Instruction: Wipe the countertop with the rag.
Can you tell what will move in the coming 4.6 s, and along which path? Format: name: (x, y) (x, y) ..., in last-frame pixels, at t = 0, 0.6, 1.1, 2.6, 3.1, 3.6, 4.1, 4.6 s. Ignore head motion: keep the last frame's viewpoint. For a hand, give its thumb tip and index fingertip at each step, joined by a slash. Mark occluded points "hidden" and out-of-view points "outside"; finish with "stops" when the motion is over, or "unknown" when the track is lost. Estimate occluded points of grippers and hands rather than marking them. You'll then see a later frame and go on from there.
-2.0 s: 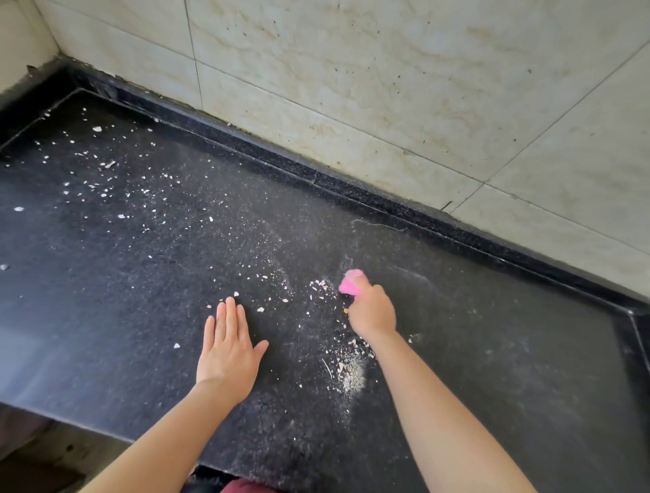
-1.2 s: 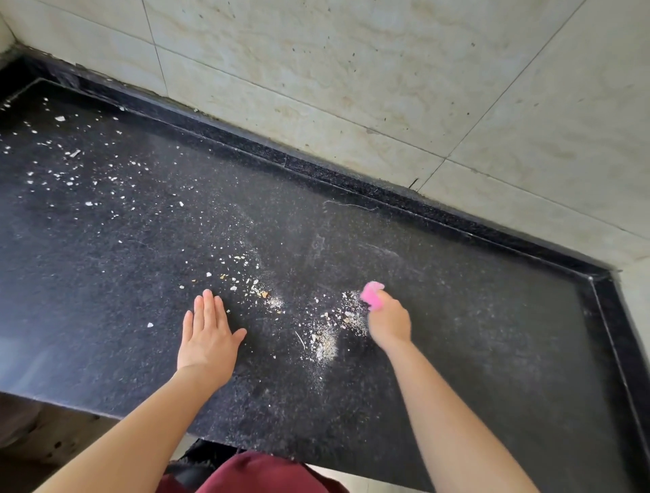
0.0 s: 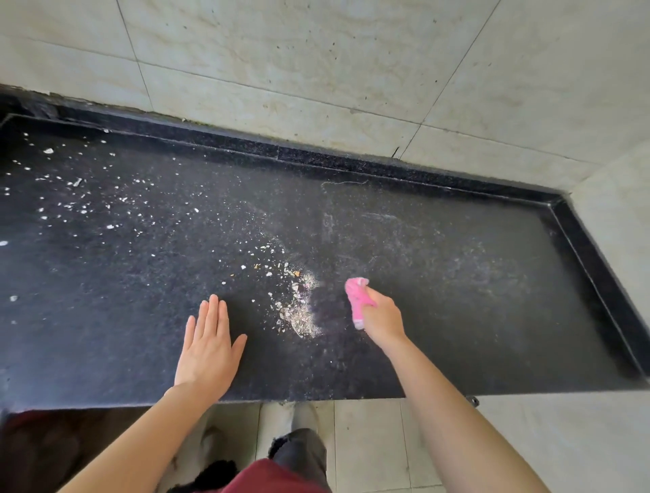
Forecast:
pink rag: (357, 299) (300, 329) (300, 350) (275, 260) (308, 218) (242, 210) (202, 243) (210, 166)
left hand: (242, 329)/(217, 297) (220, 344)/(185, 309) (220, 344)/(185, 309) (180, 319)/(141, 290) (185, 317)/(139, 277) (145, 281)/(91, 261) (110, 269)/(52, 261) (110, 269)/(52, 264)
right hand: (359, 288)/(349, 299) (303, 317)/(298, 311) (306, 373)/(307, 340) (280, 261)/(269, 259) (306, 203)/(304, 230) (232, 197)/(235, 214) (213, 240)/(191, 235) (222, 166)/(209, 173)

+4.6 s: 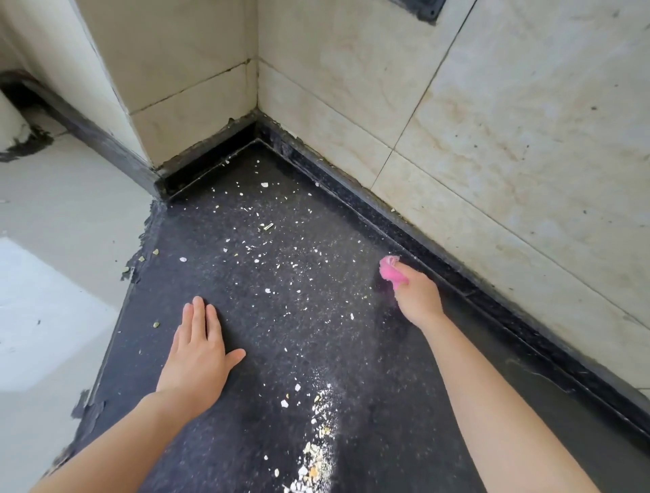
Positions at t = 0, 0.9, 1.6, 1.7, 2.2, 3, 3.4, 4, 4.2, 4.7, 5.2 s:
pink rag: (391, 270) (108, 436) outside outside outside outside outside outside outside (81, 365) outside
left hand: (242, 341)/(203, 303) outside outside outside outside outside outside outside outside outside outside
right hand: (404, 278)/(385, 276) (120, 452)/(99, 406) outside outside outside outside outside outside outside (88, 381)/(85, 336) outside

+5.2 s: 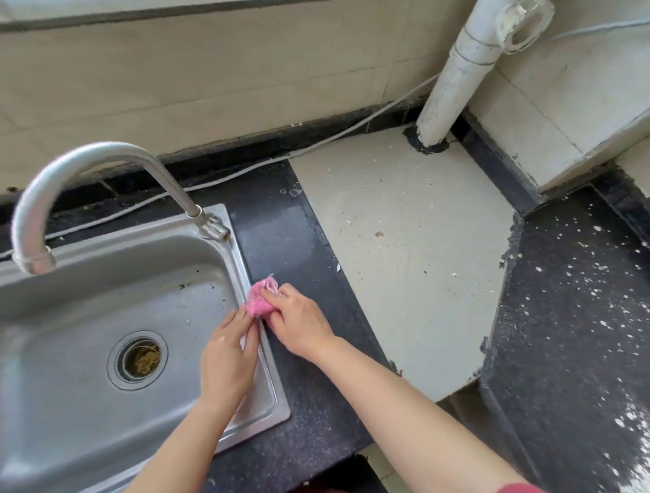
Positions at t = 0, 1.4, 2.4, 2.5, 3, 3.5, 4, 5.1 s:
pink rag: (261, 298) (370, 262) (344, 213) (371, 206) (332, 193) (280, 178) (296, 157) (454, 222)
left hand: (255, 324)/(257, 304) (252, 315)/(241, 276) (252, 289)/(244, 267) (257, 274)/(252, 252) (263, 259)/(258, 235) (268, 246)/(263, 230) (270, 246)/(265, 231) (273, 244)/(264, 234)
right hand: (270, 309)/(259, 286) (371, 274)/(366, 247) (345, 220)/(338, 207) (373, 213)/(369, 202) (336, 199)/(331, 188) (282, 182)/(274, 178) (301, 158)/(296, 150) (449, 223)/(450, 219)

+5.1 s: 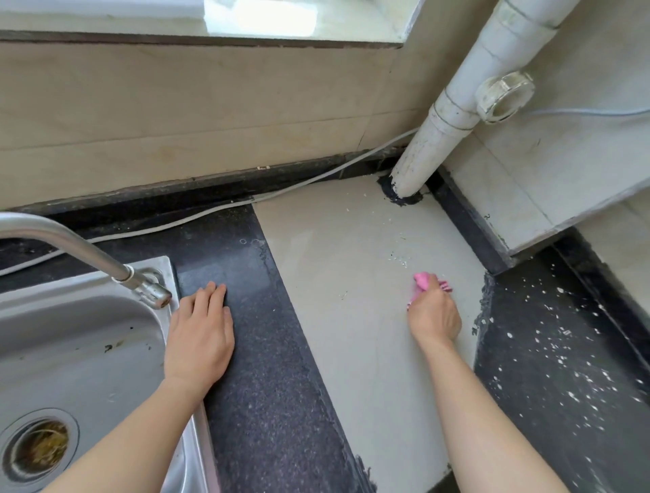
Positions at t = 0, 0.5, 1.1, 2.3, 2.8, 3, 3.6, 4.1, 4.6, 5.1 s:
pink rag: (427, 285) (344, 282) (380, 320) (513, 371) (316, 219) (311, 195) (371, 168) (374, 197) (379, 197) (404, 236)
left hand: (224, 309)/(215, 292) (225, 309)/(215, 292) (341, 357)/(317, 319) (341, 356)/(320, 356) (296, 242)/(282, 230) (297, 222)/(282, 211) stops
right hand: (422, 286)/(423, 279) (346, 294)/(352, 267) (381, 331)/(399, 306) (525, 379)/(530, 353) (324, 224)/(323, 206) (317, 192)/(317, 191) (380, 178)/(382, 156) (376, 190)/(383, 194) (385, 193)/(388, 200) (410, 234)/(404, 243)

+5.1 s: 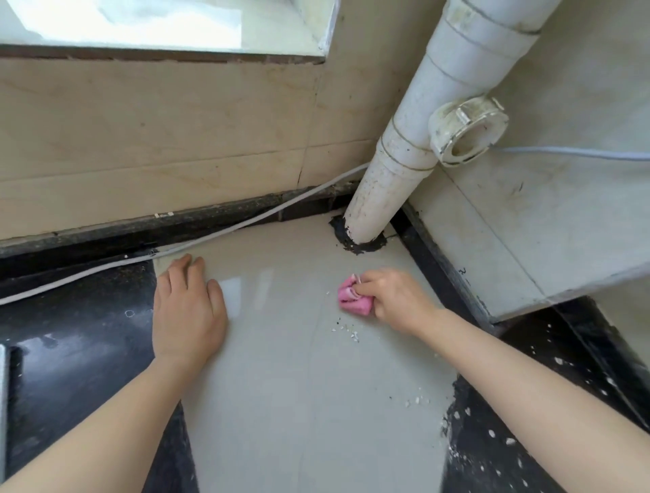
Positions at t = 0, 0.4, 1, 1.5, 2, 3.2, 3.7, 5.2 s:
pink rag: (354, 297) (328, 271) (445, 439) (431, 437) (397, 261) (457, 393) (440, 348) outside
left hand: (207, 282)/(197, 263) (259, 352)/(250, 330) (272, 374)/(258, 347) (275, 371)/(261, 350) (343, 326)/(332, 313) (349, 329)/(339, 313) (342, 327)/(339, 313) (395, 463)/(378, 419)
right hand: (360, 297)/(356, 304) (340, 274)/(328, 279) (462, 434)/(433, 436) (442, 441)/(423, 439) (406, 262)/(390, 254) (475, 393)/(452, 391) (459, 361)/(434, 350) outside

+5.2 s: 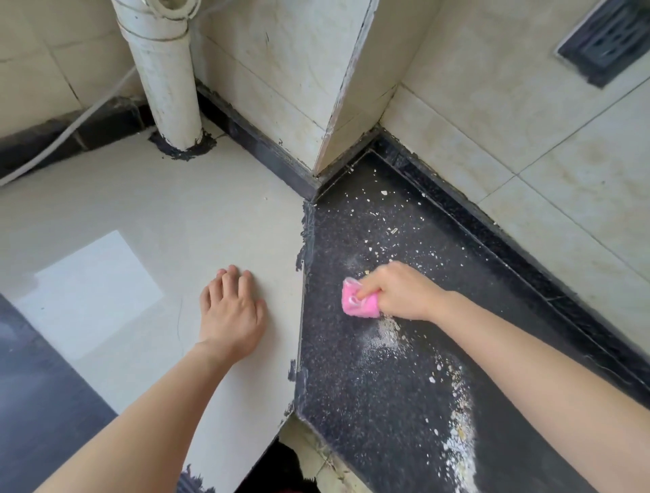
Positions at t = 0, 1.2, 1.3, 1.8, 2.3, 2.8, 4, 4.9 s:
pink rag: (360, 300) (337, 214) (323, 201) (376, 234) (376, 148) (374, 155) (364, 208) (362, 173)
left hand: (258, 299)/(245, 280) (246, 289)/(243, 277) (246, 288)/(243, 276) (266, 264)/(260, 254) (319, 209)/(300, 194) (320, 209)/(299, 197) (314, 208)/(301, 198) (305, 210)/(297, 197)
right hand: (380, 293)/(352, 297) (354, 205)/(339, 216) (340, 197)/(322, 200) (402, 229)/(370, 232) (388, 157)/(376, 148) (377, 163)/(380, 170) (380, 204)/(358, 204) (374, 179)/(355, 171)

